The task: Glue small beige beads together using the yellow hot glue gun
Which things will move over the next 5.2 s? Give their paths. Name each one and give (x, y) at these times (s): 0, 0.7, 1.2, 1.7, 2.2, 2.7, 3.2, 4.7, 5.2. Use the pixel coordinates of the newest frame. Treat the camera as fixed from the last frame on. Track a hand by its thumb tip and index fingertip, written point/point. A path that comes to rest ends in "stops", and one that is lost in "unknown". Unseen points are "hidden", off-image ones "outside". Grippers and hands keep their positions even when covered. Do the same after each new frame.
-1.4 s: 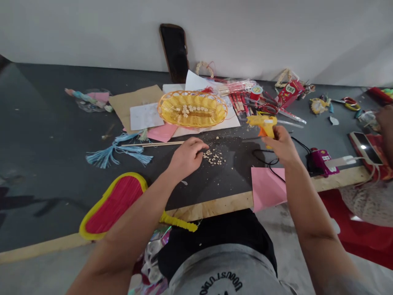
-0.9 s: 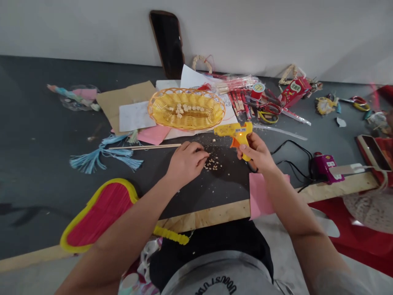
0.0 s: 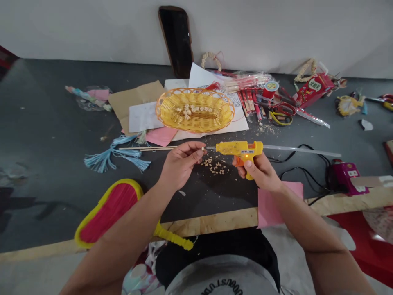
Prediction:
yellow hot glue gun: (243, 151) (239, 152) (239, 152) (240, 152) (240, 152) (239, 153) (258, 138) (270, 145) (270, 145)
small cluster of glued beige beads: (221, 143) (221, 143) (221, 143) (221, 143) (221, 143) (221, 143) (221, 143) (217, 160) (217, 164)
small beige bead: (203, 149) (204, 151) (204, 151) (205, 152) (204, 152) (204, 152) (203, 150) (214, 160) hidden
left hand: (207, 152)/(204, 147) (206, 153)/(204, 148) (207, 153)/(204, 149) (207, 154)/(204, 150) (206, 153)/(204, 149) (207, 154)/(203, 150) (206, 153)/(202, 148) (211, 161)/(214, 161) (215, 163)/(217, 166)
right hand: (247, 162)/(238, 160) (243, 162)/(236, 163) (242, 163)/(237, 167) (243, 163)/(239, 169) (242, 164)/(239, 170) (242, 164)/(239, 170) (263, 140)/(257, 144) (217, 165)/(217, 161) (216, 169)/(217, 165)

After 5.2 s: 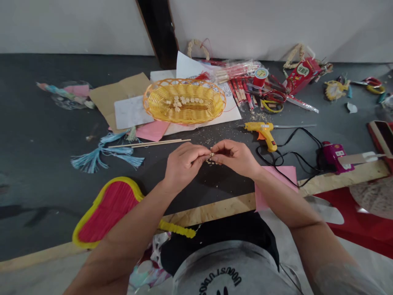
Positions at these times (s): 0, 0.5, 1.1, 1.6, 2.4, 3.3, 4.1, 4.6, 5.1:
left hand: (209, 153)/(212, 156) (210, 153)/(212, 157) (209, 152)/(210, 152) (212, 154)/(210, 153) (210, 152)/(211, 153) (212, 157)/(210, 162) (211, 155)/(210, 160) (213, 160)/(210, 163) (213, 162)/(211, 159)

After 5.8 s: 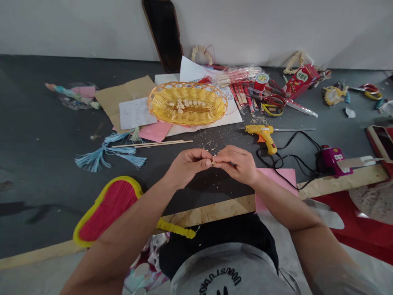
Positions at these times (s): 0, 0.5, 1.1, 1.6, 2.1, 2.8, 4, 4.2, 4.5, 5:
right hand: (214, 165)/(212, 163) (214, 165)/(211, 164) (214, 162)/(211, 157) (213, 163)/(213, 161) (217, 158)/(213, 157) (215, 160)/(213, 160) (213, 162)/(212, 159) (213, 163)/(211, 159) (213, 164)/(210, 160) (213, 165)/(208, 155)

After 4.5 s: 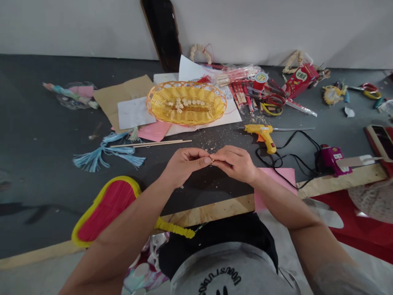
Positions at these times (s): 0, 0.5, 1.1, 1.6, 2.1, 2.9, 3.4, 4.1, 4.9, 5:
small cluster of glued beige beads: (212, 160) (211, 158) (212, 159) (211, 156) (211, 155) (212, 155) (212, 157) (218, 147) (213, 148) (211, 151)
left hand: (213, 160)/(211, 161) (212, 158)/(210, 161) (214, 162)/(211, 161) (214, 159)/(211, 157) (212, 155)/(210, 156) (213, 156)/(211, 157) (214, 157)/(211, 161) (203, 151)/(206, 150) (214, 156)/(211, 148) (213, 155)/(209, 152)
right hand: (212, 163)/(209, 159) (212, 165)/(207, 155) (214, 162)/(206, 158) (215, 158)/(211, 159) (214, 157)/(210, 157) (215, 157)/(212, 157) (214, 160)/(209, 159) (221, 147)/(217, 145) (218, 149)/(211, 149) (215, 152)/(208, 152)

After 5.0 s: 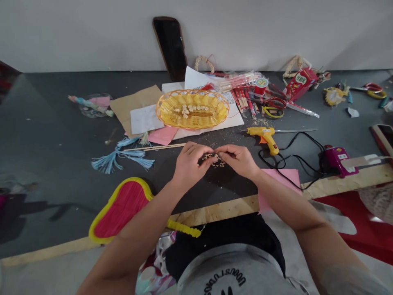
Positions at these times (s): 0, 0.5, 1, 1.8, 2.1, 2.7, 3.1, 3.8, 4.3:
right hand: (219, 153)/(213, 154) (226, 143)/(223, 143) (218, 155)/(215, 156) (222, 148)/(220, 150) (218, 154)/(216, 159) (218, 156)/(219, 161) (225, 148)/(225, 152) (219, 158)/(214, 156) (217, 162)/(212, 157)

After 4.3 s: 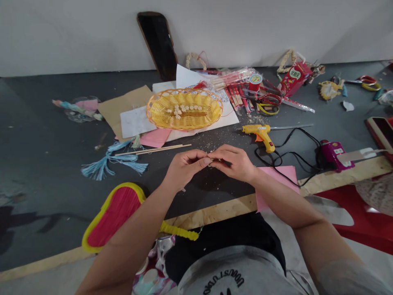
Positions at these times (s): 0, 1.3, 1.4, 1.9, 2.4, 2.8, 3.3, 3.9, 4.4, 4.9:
small cluster of glued beige beads: (211, 160) (212, 159) (212, 159) (211, 156) (208, 153) (203, 150) (210, 154) (209, 153) (200, 147) (209, 156)
left hand: (212, 160)/(211, 162) (213, 160)/(211, 161) (212, 160)/(212, 160) (210, 157)/(211, 156) (209, 155)/(210, 156) (202, 152)/(204, 149) (210, 156)/(212, 153) (209, 155)/(210, 154) (199, 149)/(202, 146) (210, 158)/(212, 154)
right hand: (212, 163)/(206, 158) (216, 159)/(213, 163) (218, 157)/(216, 161) (214, 158)/(211, 157) (219, 150)/(218, 155) (227, 140)/(224, 139) (213, 157)/(208, 154) (227, 142)/(227, 150) (232, 133)/(233, 140) (211, 160)/(213, 163)

